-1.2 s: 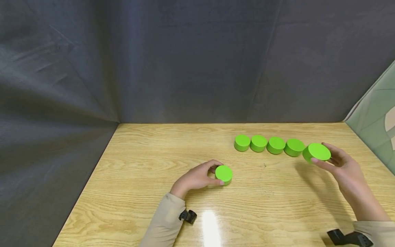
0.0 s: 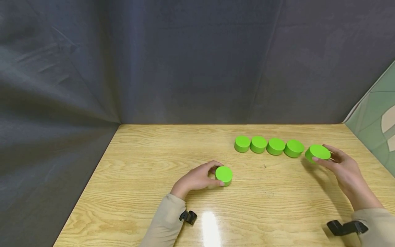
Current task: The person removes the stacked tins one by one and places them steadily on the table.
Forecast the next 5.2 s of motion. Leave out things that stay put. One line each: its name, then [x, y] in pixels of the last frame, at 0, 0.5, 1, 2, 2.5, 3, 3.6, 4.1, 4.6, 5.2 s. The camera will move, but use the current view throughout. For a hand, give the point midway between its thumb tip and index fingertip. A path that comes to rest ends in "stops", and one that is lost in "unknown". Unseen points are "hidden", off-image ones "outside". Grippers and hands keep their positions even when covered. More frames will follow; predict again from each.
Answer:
round green tin: [224, 176] [224, 176] [224, 176] [224, 176] [224, 176] [224, 176] [224, 176] [224, 174] [225, 170] [226, 166]
left hand: [229, 175] [229, 175] [229, 175] [229, 175] [229, 175] [229, 174] [229, 174] [229, 174] [231, 169] [231, 165]
right hand: [322, 150] [322, 150] [321, 149] [318, 149] [321, 146] [327, 143] [330, 141] [328, 139] [324, 138] [319, 138]

